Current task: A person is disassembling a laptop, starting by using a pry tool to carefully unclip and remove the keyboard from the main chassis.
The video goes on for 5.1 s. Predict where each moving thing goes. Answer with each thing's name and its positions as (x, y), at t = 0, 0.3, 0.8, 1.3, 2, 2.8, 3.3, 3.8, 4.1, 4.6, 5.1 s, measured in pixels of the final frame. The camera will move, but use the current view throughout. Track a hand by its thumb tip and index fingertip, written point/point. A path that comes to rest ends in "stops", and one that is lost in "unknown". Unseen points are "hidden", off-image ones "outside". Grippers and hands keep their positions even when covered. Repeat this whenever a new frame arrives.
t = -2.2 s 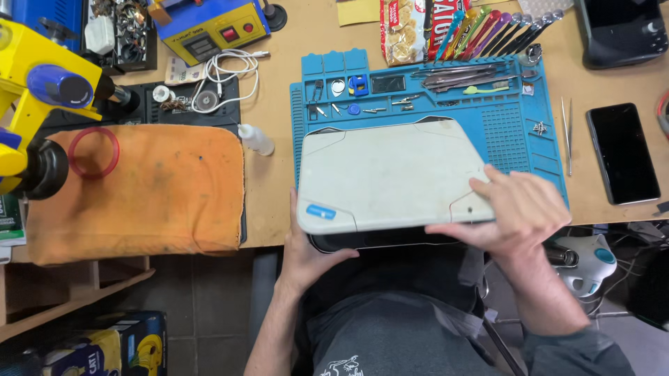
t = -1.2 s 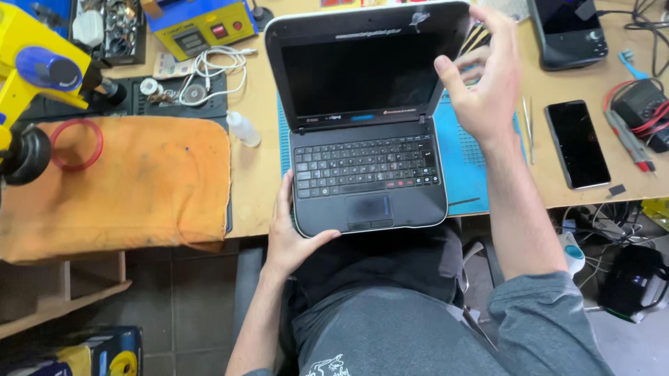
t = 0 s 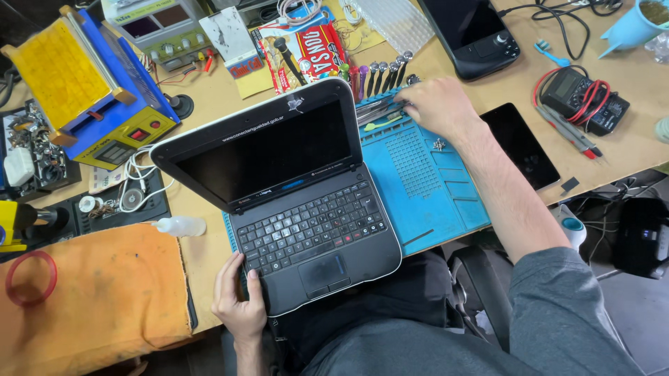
metal pry tool: hidden hidden hidden (379, 113) (400, 109) (471, 131) (401, 252) (439, 252) (406, 255) (427, 222) (430, 176)
left hand: (248, 271)/(242, 256) (248, 271)/(241, 257) (246, 272)/(242, 257) (245, 272)/(241, 256) (245, 272)/(242, 257) (245, 272)/(243, 260) (325, 295)/(317, 280) (314, 297)/(318, 300) (327, 299)/(308, 310) (350, 235)/(339, 218) (372, 230)/(358, 196)
right hand: (406, 106)/(398, 100) (409, 105)/(392, 90) (403, 106)/(393, 98) (405, 111)/(398, 106) (424, 101)/(422, 100) (436, 159)/(441, 147) (366, 272)/(382, 266) (408, 250)/(434, 257) (375, 261)/(385, 248) (396, 226)/(407, 222) (396, 181)/(408, 177)

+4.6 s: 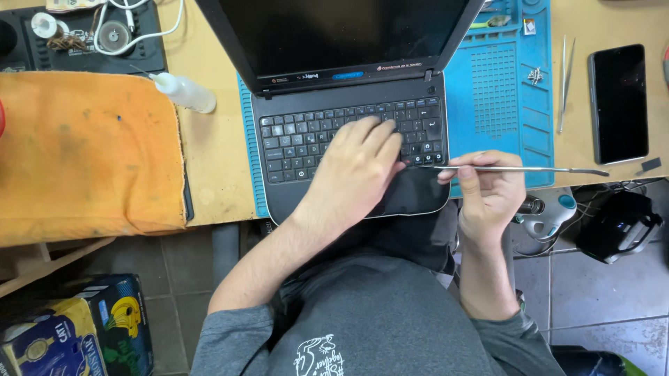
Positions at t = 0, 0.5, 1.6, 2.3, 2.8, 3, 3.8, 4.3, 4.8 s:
metal pry tool: (507, 168) (537, 112) (510, 71) (501, 88) (505, 82) (505, 81) (500, 86) (519, 80) (520, 84)
left hand: (403, 160)/(398, 136) (432, 161)/(428, 115) (437, 164)/(426, 119) (435, 157)/(424, 120) (411, 136)/(412, 100) (410, 129)/(413, 103) (412, 100)/(409, 98) (408, 100)/(406, 99) (391, 109)/(395, 94)
right hand: (466, 163)/(479, 162) (486, 109)/(503, 106) (456, 88)/(467, 88) (452, 93)/(458, 101) (455, 90)/(460, 96) (456, 90)/(462, 95) (452, 91)/(456, 98) (468, 87)/(476, 92) (467, 92)/(479, 95)

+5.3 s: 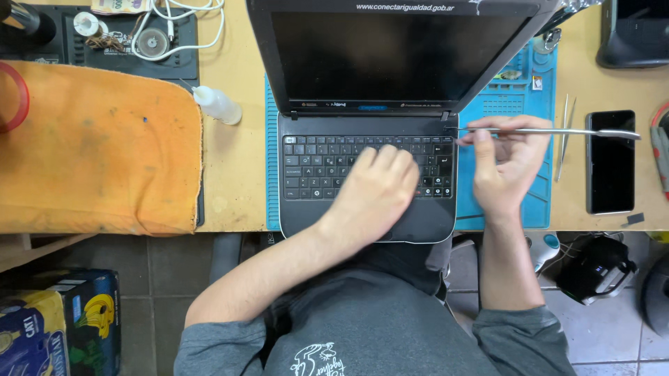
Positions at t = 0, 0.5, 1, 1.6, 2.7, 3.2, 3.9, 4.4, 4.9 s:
metal pry tool: (544, 131) (574, 127) (484, 110) (472, 106) (572, 136) (541, 159) (542, 155) (574, 149) (378, 155)
left hand: (403, 175)/(404, 174) (449, 176)/(472, 135) (453, 172)/(450, 178) (448, 174)/(445, 179) (453, 155)/(466, 138) (454, 148)/(465, 133) (453, 140)/(457, 135) (446, 131)/(462, 121) (392, 165)/(401, 158)
right hand: (482, 127)/(506, 129) (525, 123)/(555, 126) (440, 123)/(446, 120) (434, 119)/(444, 113) (551, 129)/(573, 133) (530, 157)/(551, 156) (539, 158)/(549, 149) (567, 158)/(569, 130) (449, 145)/(460, 128)

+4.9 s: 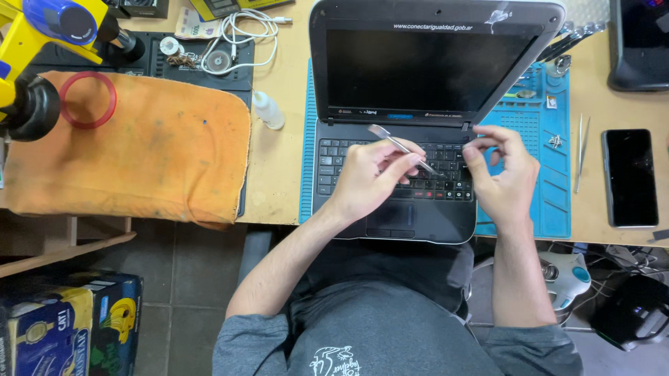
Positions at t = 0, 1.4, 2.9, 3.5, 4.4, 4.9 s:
metal pry tool: (403, 149) (322, 149) (355, 113) (355, 143) (295, 146) (304, 122)
left hand: (416, 158)/(424, 152) (340, 149)/(346, 147) (366, 122)/(366, 128) (369, 140)/(373, 144) (319, 143)/(325, 138) (316, 125)/(325, 133)
right hand: (468, 145)/(478, 130) (440, 154)/(461, 145) stops

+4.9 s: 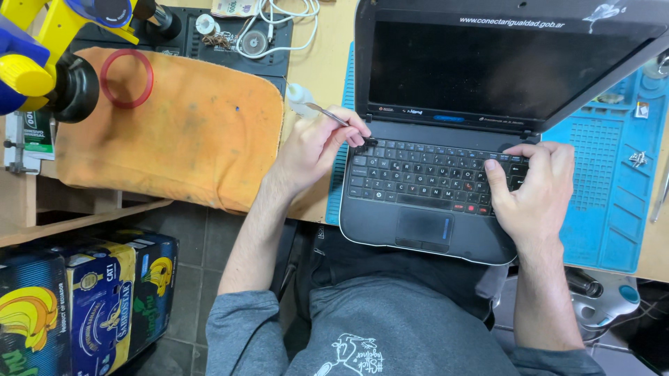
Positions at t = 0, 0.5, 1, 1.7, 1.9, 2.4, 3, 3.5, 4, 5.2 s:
metal pry tool: (340, 121) (355, 97) (362, 126) (360, 132) (358, 117) (354, 112) (331, 151) (342, 162) (344, 160) (346, 166)
left hand: (352, 125)/(361, 134) (364, 111)/(360, 122) (369, 135)/(362, 147) (371, 138)/(367, 144) (368, 127)/(371, 129) (365, 121)/(370, 128) (339, 147)/(350, 151) (369, 173)/(371, 141) (371, 175)/(370, 143) (361, 172)/(368, 146)

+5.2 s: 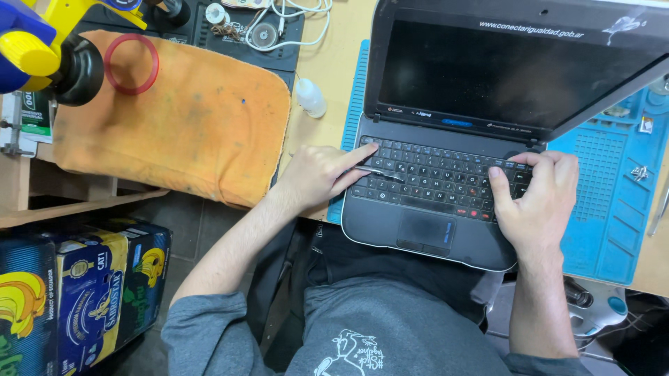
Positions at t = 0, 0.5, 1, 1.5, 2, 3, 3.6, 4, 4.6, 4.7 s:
metal pry tool: (351, 166) (352, 164) (351, 160) (350, 161) (332, 151) (353, 106) (363, 89) (375, 116) (392, 123) (389, 129)
left hand: (367, 172)/(374, 147) (373, 173)/(378, 144) (373, 175)/(375, 140) (378, 184)/(374, 144) (347, 154)/(367, 144) (371, 127)/(374, 116) (376, 116)/(379, 121) (381, 131)/(383, 134) (392, 134)/(389, 136) (391, 135)/(385, 142)

